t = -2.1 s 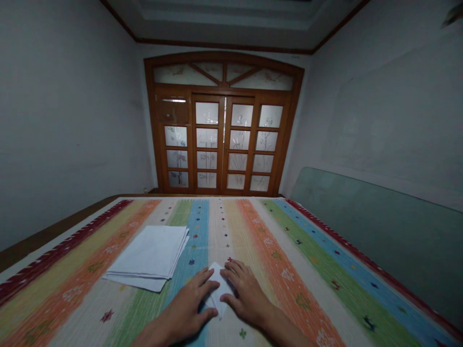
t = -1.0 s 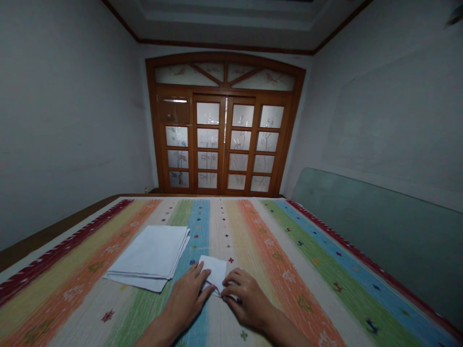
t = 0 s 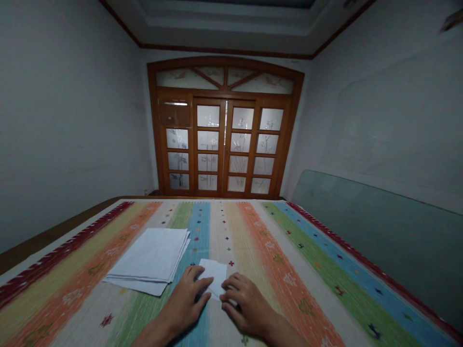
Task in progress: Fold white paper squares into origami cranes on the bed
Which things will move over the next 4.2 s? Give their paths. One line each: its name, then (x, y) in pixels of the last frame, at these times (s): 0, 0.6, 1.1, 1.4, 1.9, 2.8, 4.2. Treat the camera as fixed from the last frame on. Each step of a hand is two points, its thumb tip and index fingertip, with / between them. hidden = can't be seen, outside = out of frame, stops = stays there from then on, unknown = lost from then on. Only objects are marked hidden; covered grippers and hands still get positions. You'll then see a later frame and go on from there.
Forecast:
folded white origami paper: (215, 278) (215, 283) (216, 290) (215, 291) (215, 293) (220, 283) (217, 290)
left hand: (206, 293)/(215, 281) (202, 293)/(214, 274) (204, 292)/(209, 290) (203, 295)/(210, 292) (205, 292)/(213, 288) (208, 278)/(209, 267) (206, 281)/(205, 286)
right hand: (224, 307)/(221, 305) (229, 291)/(225, 293) (231, 293)/(226, 293) (231, 296)/(224, 294) (232, 291)/(222, 289) (233, 278)/(230, 274) (232, 279)/(231, 282)

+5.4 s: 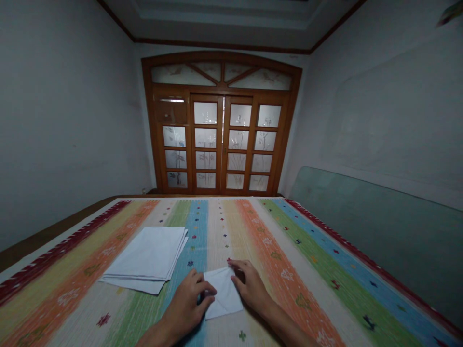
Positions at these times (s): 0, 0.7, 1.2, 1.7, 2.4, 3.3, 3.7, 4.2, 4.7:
folded white origami paper: (222, 292) (220, 292) (222, 293) (220, 290) (217, 286) stops
left hand: (211, 298)/(216, 296) (209, 299)/(213, 273) (208, 298)/(213, 273) (207, 298)/(211, 270) (203, 293)/(205, 292) (197, 293)/(208, 285) (199, 295)/(211, 279) (201, 294)/(208, 295) (204, 296)/(212, 294)
right hand: (235, 277)/(228, 263) (231, 283)/(229, 270) (235, 278)/(228, 268) (230, 286)/(228, 254) (234, 299)/(221, 297) (239, 282)/(226, 280) (239, 284)/(224, 276) (236, 286)/(225, 271) (232, 289)/(222, 278)

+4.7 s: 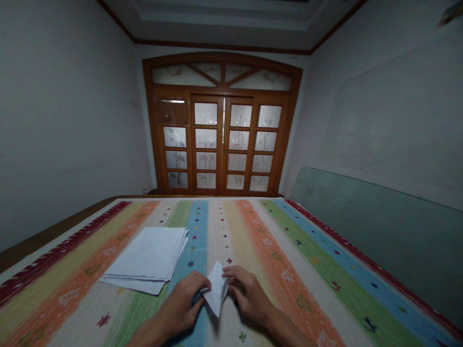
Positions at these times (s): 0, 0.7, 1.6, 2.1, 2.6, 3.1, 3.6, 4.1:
left hand: (204, 297)/(212, 295) (206, 290)/(212, 294) (202, 297)/(213, 299) (208, 307)/(220, 304) (212, 304)/(220, 302) (207, 302)/(218, 301) (206, 292)/(213, 283) (204, 292)/(214, 283)
right hand: (233, 290)/(222, 279) (236, 300)/(223, 289) (229, 292)/(220, 288) (230, 296)/(219, 288) (228, 302)/(219, 288) (226, 309)/(222, 297) (226, 298)/(223, 301) (226, 293)/(226, 291)

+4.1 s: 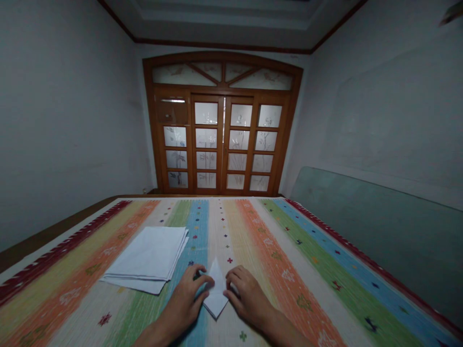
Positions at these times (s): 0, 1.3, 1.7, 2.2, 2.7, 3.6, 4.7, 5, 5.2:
folded white origami paper: (216, 291) (214, 293) (213, 293) (214, 293) (213, 295) (214, 294) (217, 279) stops
left hand: (205, 291)/(214, 283) (203, 294)/(216, 271) (204, 294)/(213, 271) (204, 295)/(215, 272) (208, 285)/(218, 266) (208, 287)/(217, 264) (209, 291)/(215, 276) (210, 291)/(214, 288) (211, 289)/(213, 289)
right hand: (227, 293)/(226, 291) (223, 301)/(210, 291) (223, 302)/(210, 289) (223, 302)/(210, 283) (222, 302)/(209, 283) (216, 332)/(211, 302) (231, 288)/(223, 286) (222, 298)/(222, 291) (224, 294)/(222, 291)

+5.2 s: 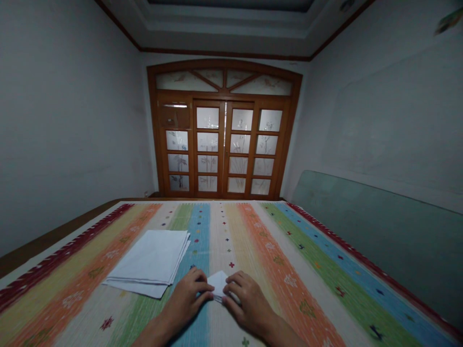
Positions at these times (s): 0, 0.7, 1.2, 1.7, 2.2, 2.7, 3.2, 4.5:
left hand: (213, 293)/(215, 293) (205, 288)/(214, 287) (199, 292)/(208, 288) (196, 292)/(204, 289) (197, 295)/(201, 294) (199, 293)/(200, 296) (199, 295)/(198, 293) (198, 300)/(216, 295)
right hand: (226, 299)/(224, 296) (230, 290)/(228, 293) (230, 287)/(229, 292) (231, 287)/(228, 290) (227, 296)/(223, 294) (227, 293)/(227, 297) (228, 291)/(228, 294) (231, 290)/(230, 292)

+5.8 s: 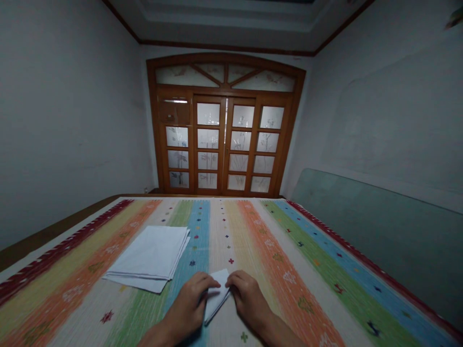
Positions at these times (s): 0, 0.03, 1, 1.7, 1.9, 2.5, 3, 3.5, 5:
left hand: (209, 295)/(221, 291) (207, 294)/(221, 290) (212, 304)/(218, 300) (212, 281)/(215, 287) (210, 279)/(214, 280) (207, 282)/(212, 274) (211, 284)/(214, 288) (210, 293)/(223, 289) (215, 309)/(232, 308)
right hand: (234, 288)/(224, 290) (234, 288)/(223, 290) (231, 291)/(221, 286) (225, 286)/(219, 285) (225, 287)/(220, 285) (230, 283)/(228, 284) (231, 283)/(229, 277) (230, 288)/(219, 286) (232, 293)/(223, 275)

